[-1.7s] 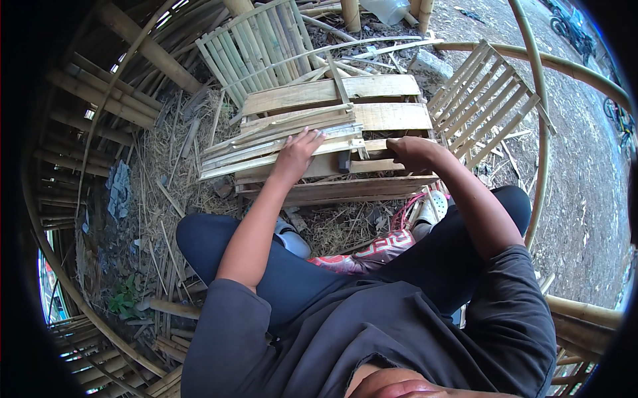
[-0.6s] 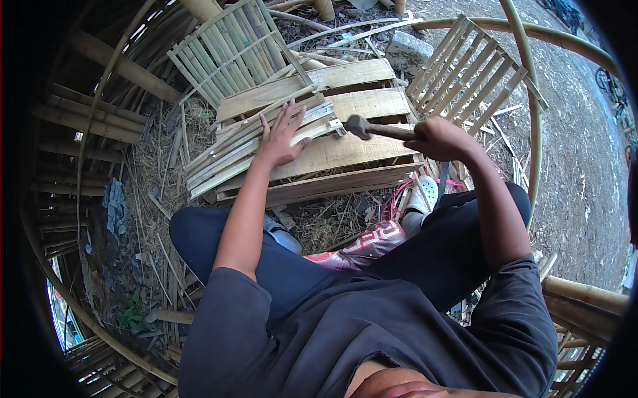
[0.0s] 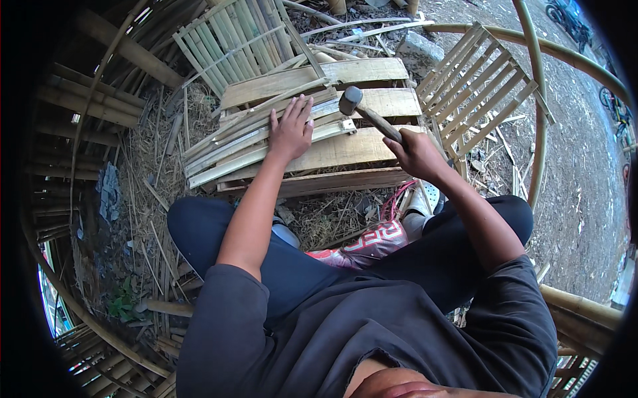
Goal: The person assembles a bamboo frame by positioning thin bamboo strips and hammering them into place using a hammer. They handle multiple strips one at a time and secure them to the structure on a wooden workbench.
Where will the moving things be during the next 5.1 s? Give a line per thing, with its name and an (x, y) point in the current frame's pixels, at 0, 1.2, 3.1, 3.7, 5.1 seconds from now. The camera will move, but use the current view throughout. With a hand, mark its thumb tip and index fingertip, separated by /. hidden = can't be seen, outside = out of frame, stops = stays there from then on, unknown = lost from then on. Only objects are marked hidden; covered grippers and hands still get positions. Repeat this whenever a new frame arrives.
hammer with wooden handle: (377, 120) (378, 129) (385, 120) (387, 119) (365, 92)
partly assembled bamboo slat frame: (264, 136) (267, 136) (266, 128) (266, 123) (263, 132)
left hand: (310, 121)/(311, 99) (305, 112)/(309, 100) (330, 122)/(331, 104) (324, 108)/(320, 104) (325, 117)/(323, 97)
right hand: (386, 144)/(403, 151) (384, 150)/(400, 159) (384, 130)/(400, 147) (386, 131)/(402, 146) (370, 116)/(387, 134)

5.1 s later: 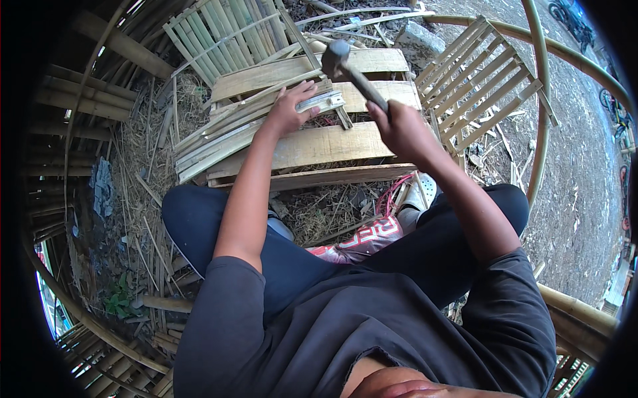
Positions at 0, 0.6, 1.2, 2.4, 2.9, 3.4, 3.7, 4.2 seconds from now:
hammer with wooden handle: (363, 85) (362, 79) (367, 101) (361, 121) (366, 114) (357, 118) (380, 90) (390, 110)
left hand: (319, 109)/(318, 88) (301, 96)/(307, 80) (310, 87)/(308, 78) (316, 97)/(317, 87) (306, 109)/(309, 92) (303, 107)/(306, 89) (325, 116)/(319, 91) (328, 112)/(333, 100)
right hand: (367, 111)/(385, 129) (372, 101)/(388, 120) (369, 121)/(386, 133) (373, 141)/(391, 151) (372, 128)/(389, 138) (366, 135)/(385, 143) (384, 113)/(400, 123) (401, 127)/(406, 130)

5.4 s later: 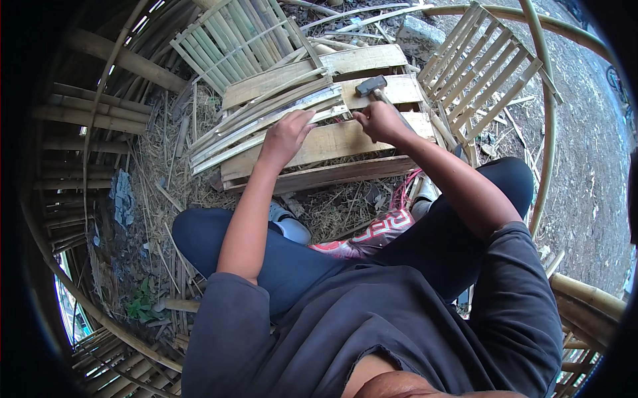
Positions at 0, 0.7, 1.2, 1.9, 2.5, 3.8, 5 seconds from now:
left hand: (317, 126)/(316, 111) (309, 111)/(309, 100) (313, 111)/(313, 97) (311, 115)/(313, 104) (312, 117)/(314, 106) (315, 121)/(311, 110) (310, 108)/(310, 100)
right hand: (357, 113)/(368, 123) (350, 115)/(356, 120) (338, 103)/(345, 97) (328, 103)/(342, 108) (329, 102)/(340, 112) (331, 103)/(341, 124) (347, 124)/(360, 120)

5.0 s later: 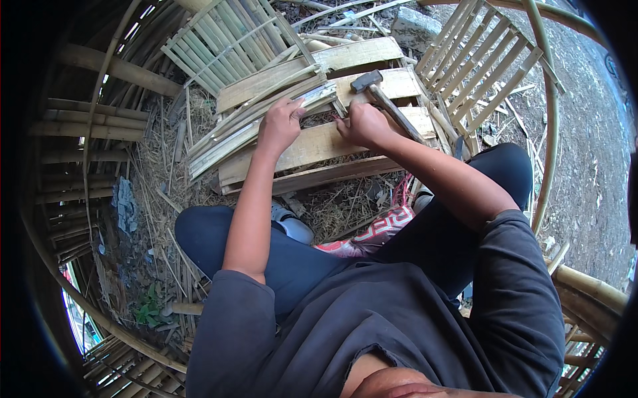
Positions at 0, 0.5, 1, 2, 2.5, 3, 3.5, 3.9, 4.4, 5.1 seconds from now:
hammer with wooden handle: (385, 101) (385, 101) (385, 101) (388, 98) (379, 64) (339, 67) (347, 54) (351, 77) (346, 60) (368, 63)
left hand: (304, 108)/(304, 99) (305, 97)/(303, 88) (306, 97)/(307, 89) (292, 97)/(282, 84) (298, 95)/(290, 80) (297, 93)/(289, 79) (295, 91)/(288, 78) (295, 90)/(288, 77) (291, 93)/(285, 79) (315, 119)/(310, 83)
right hand: (343, 122)/(357, 116) (346, 102)/(352, 104) (354, 106)/(356, 109) (361, 102)/(381, 99) (369, 67)/(383, 81) (343, 72)/(363, 78) (347, 64)/(365, 71) (347, 80)/(364, 87) (350, 64)/(369, 75) (360, 62)/(382, 79)

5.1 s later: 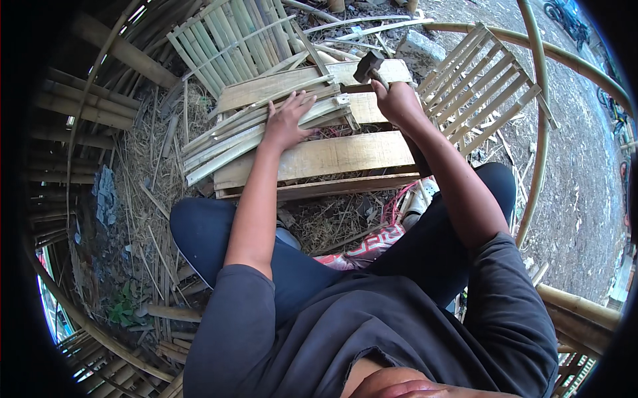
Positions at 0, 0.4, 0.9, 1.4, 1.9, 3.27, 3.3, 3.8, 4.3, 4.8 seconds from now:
hammer with wooden handle: (385, 86) (393, 74) (379, 84) (365, 53) (361, 56) (364, 91) (365, 85) (359, 58) (359, 85) (343, 54)
partly assembled bamboo slat frame: (260, 129) (259, 118) (272, 115) (259, 123) (258, 122) (264, 119) (266, 118) (259, 122) stops
left hand: (316, 133)/(316, 96) (311, 114)/(311, 86) (310, 93)/(306, 75) (297, 93)/(294, 78) stops
right hand: (372, 82)/(388, 101) (379, 69)/(394, 89) (363, 82)/(375, 96) (358, 56)/(371, 70) (355, 66)/(367, 76) (357, 74)/(370, 84) (354, 77)/(367, 87) (351, 68)/(366, 81) (355, 87)/(370, 96) (341, 64)/(357, 72)

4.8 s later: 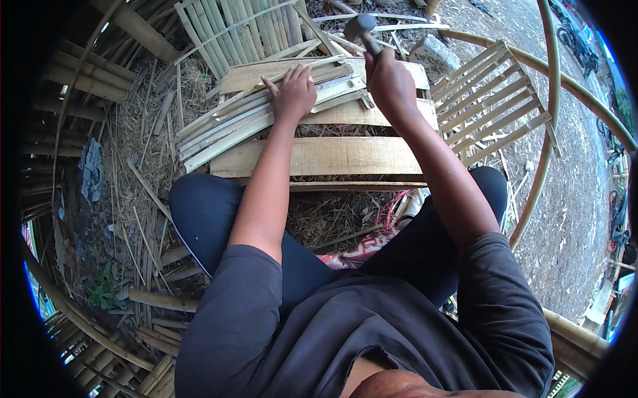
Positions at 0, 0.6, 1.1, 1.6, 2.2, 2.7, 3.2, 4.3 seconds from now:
hammer with wooden handle: (374, 51) (360, 73) (399, 78) (401, 111) (402, 117) stops
partly assembled bamboo slat frame: (264, 107) (266, 109) (266, 110) (267, 105) (266, 101) (268, 100) (261, 93) (285, 76)
left hand: (308, 79)/(308, 67) (309, 80)/(306, 61) (309, 78)/(305, 60) (301, 83)/(310, 71) (299, 112)/(296, 91) (297, 101)/(290, 95) (291, 102)/(275, 86) (292, 67)/(296, 52)
right hand: (366, 60)/(380, 71) (353, 74)/(369, 86) (392, 81)/(406, 91) (402, 119)/(408, 119) (372, 104)/(383, 97) (371, 98)/(378, 103) (362, 81)/(373, 92) (386, 122)/(401, 130)

